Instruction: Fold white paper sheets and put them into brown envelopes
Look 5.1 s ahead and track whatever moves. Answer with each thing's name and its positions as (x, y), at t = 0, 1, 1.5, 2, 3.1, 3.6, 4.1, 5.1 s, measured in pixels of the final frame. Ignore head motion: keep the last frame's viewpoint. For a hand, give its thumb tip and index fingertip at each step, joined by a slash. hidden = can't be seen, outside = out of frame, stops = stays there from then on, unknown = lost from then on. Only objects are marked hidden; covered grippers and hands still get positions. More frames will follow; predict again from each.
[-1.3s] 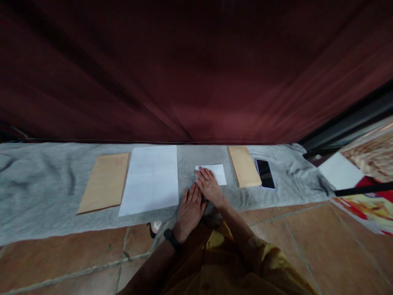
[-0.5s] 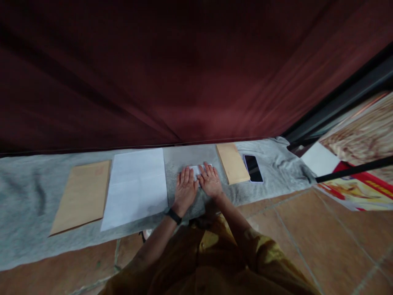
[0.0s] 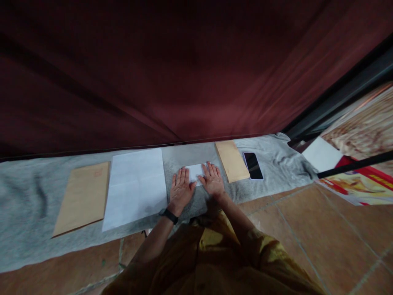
left hand: (194, 183)/(188, 170) (188, 183)/(188, 173) (187, 181)/(186, 173) (188, 181)/(183, 172) (189, 186)/(185, 175) (189, 186)/(185, 175) (189, 187)/(185, 175) (91, 203)/(68, 211)
right hand: (199, 177)/(203, 166) (200, 186)/(198, 176) (199, 187)/(193, 180) (200, 188)/(193, 180) (221, 182)/(220, 172) (230, 178)/(232, 171) (230, 178)/(230, 173) (197, 190)/(195, 180)

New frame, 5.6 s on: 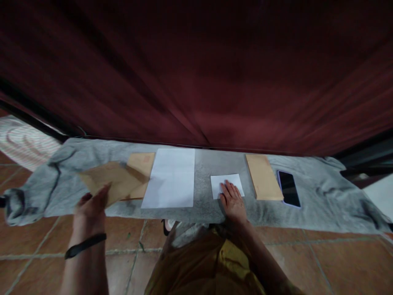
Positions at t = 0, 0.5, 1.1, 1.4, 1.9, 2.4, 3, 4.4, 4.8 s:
folded white paper: (227, 184) (227, 185) (227, 184) (226, 185) (228, 183) (227, 184) (228, 187) (230, 195) (230, 192)
brown envelope: (150, 182) (167, 193) (173, 190) stops
right hand: (222, 196)/(222, 185) (222, 195)/(221, 185) (221, 195)/(221, 184) (227, 196)/(226, 184) (231, 196)/(233, 185) (239, 185)/(240, 179) (240, 188)/(238, 189) (233, 202)/(229, 193) (229, 199)/(229, 189)

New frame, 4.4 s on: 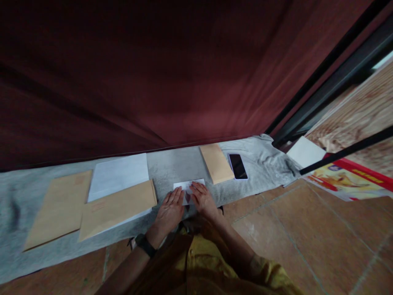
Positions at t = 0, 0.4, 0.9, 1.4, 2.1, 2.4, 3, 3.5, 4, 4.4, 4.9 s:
folded white paper: (189, 191) (189, 188) (189, 192) (189, 193) (190, 193) (190, 193) (191, 194) (191, 196) (194, 201) (194, 195) (191, 192)
left hand: (179, 206)/(185, 193) (187, 200)/(188, 186) (187, 201)/(179, 187) (182, 203)/(177, 189) (186, 216)/(178, 199) (182, 215)/(179, 200) (180, 203)/(179, 193) (179, 201)/(176, 194) (179, 207)/(172, 191) (176, 204)/(177, 198) (177, 202)/(175, 207)
right hand: (193, 196)/(189, 189) (190, 195)/(189, 185) (196, 195)/(200, 182) (199, 197)/(203, 183) (202, 201)/(203, 186) (204, 204)/(204, 190) (204, 205)/(204, 190) (204, 207)/(203, 191) (211, 204)/(204, 194) (207, 196)/(205, 196) (203, 198)/(203, 195)

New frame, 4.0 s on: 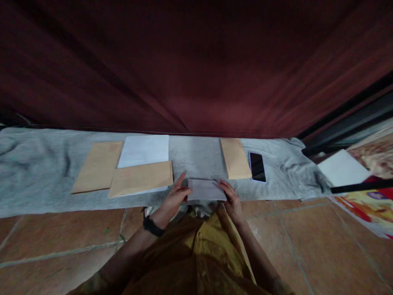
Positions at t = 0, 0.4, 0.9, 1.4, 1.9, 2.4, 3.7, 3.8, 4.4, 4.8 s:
folded white paper: (206, 189) (208, 184) (205, 180) (205, 178) (205, 179) (196, 177) (189, 169) (185, 173) stops
left hand: (192, 191)/(187, 175) (190, 187)/(190, 183) (190, 186)/(188, 190) (191, 187)/(191, 185) (171, 186)/(162, 165) (161, 190)/(162, 164) (164, 189)/(158, 161) stops
right hand: (222, 196)/(218, 185) (221, 188)/(217, 187) (216, 188)/(216, 186) (216, 187)/(216, 188) (215, 186)/(216, 187) (206, 184)/(208, 186) (199, 178)/(199, 180) (198, 180)/(198, 182) (201, 179)/(202, 185) (201, 182)/(200, 188)

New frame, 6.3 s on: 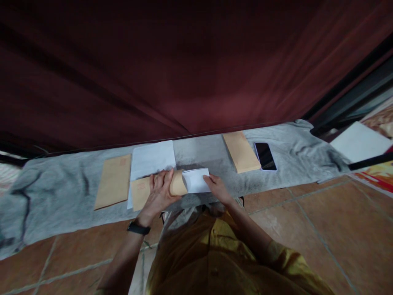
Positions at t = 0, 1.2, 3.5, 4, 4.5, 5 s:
folded white paper: (195, 181) (196, 173) hidden hidden hidden hidden
brown envelope: (158, 189) (172, 183) (201, 163) (202, 163) (202, 161) (206, 164)
left hand: (179, 195)/(172, 170) (190, 192)/(185, 166) (207, 186)/(200, 176) (205, 183)/(200, 177) (201, 182)/(196, 173) (201, 182)/(196, 173)
right hand: (204, 177)/(206, 186) (197, 179)/(195, 183) (208, 178)/(209, 178) unknown

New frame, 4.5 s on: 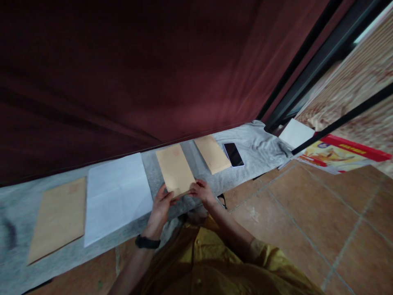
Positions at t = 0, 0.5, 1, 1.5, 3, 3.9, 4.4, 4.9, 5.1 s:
left hand: (176, 192)/(171, 184) (177, 192)/(171, 184) (176, 194)/(179, 190) (182, 208)/(186, 197) (174, 199)/(175, 190) (184, 190)/(182, 186) (182, 197)/(180, 200) (178, 195)/(171, 196) (175, 196)/(169, 195)
right hand: (191, 182)/(194, 183) (195, 196)/(188, 192) (192, 190)/(188, 189) (185, 196)/(182, 191) (187, 205)/(185, 192) (194, 183)/(195, 189) unknown

